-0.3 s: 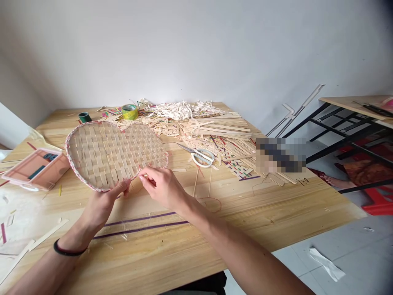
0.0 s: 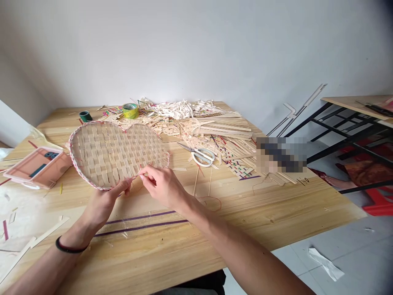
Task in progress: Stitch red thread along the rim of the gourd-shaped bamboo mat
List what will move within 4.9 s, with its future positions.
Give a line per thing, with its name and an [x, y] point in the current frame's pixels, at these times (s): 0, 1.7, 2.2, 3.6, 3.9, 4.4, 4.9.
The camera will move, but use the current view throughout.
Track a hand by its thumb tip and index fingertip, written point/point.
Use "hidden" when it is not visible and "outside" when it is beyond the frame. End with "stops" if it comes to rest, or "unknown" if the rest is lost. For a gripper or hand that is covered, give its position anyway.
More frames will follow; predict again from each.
gourd-shaped woven bamboo mat: [118, 152] [121, 150] [127, 152] [119, 149] [119, 149] [115, 147] [109, 143]
needle with red thread: [138, 175] [137, 177] [137, 181] [134, 178] [135, 177] [140, 166] [134, 168]
left hand: [131, 180]/[126, 190] [133, 180]/[126, 189] [133, 182]/[125, 189] [131, 178]/[125, 187] [131, 180]/[122, 189] [129, 176]/[120, 179] [125, 174]/[119, 179]
right hand: [142, 176]/[139, 180] [142, 177]/[141, 181] [140, 181]/[141, 184] [137, 179]/[139, 180] [138, 178]/[139, 180] [143, 173]/[142, 175] [137, 175]/[127, 171]

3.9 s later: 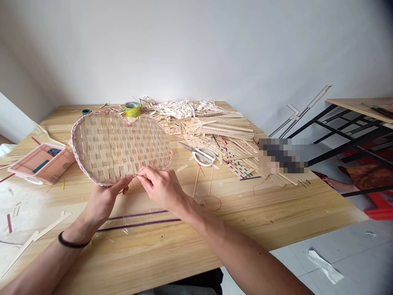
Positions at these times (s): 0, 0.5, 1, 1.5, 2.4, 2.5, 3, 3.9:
gourd-shaped woven bamboo mat: [120, 147] [117, 145] [111, 140] [119, 142] [123, 141] [123, 141] [107, 130] [72, 123]
needle with red thread: [136, 175] [141, 164] [135, 165] [138, 170] [139, 170] [140, 169] [161, 154] [178, 144]
left hand: [132, 177]/[123, 186] [130, 173]/[122, 176] [127, 171]/[120, 176] [131, 173]/[124, 176] [128, 175]/[122, 172] [127, 174]/[121, 168] [111, 167]/[102, 153] [90, 156]/[82, 146]
right hand: [139, 175]/[140, 177] [144, 170]/[142, 173] [138, 172]/[128, 168] [132, 176]/[131, 163] [135, 174]/[131, 175] [136, 172]/[134, 172] [157, 154]/[157, 155] [175, 143]/[177, 146]

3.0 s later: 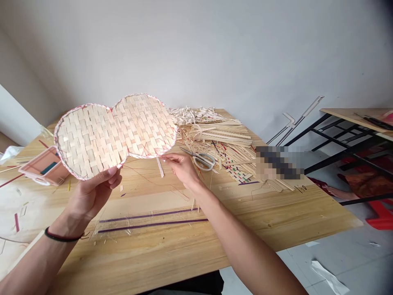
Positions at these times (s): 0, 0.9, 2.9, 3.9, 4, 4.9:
gourd-shaped woven bamboo mat: [117, 135] [85, 128] [95, 138] [122, 148] stops
needle with red thread: [163, 158] [180, 149] [337, 127] [144, 178] stops
left hand: [119, 169]/[111, 155] [99, 159]/[92, 149] [101, 169]/[95, 169] [132, 178]/[131, 181] stops
right hand: [160, 158]/[159, 159] [177, 148]/[179, 151] [330, 124]/[351, 136] [150, 183]/[149, 188] stops

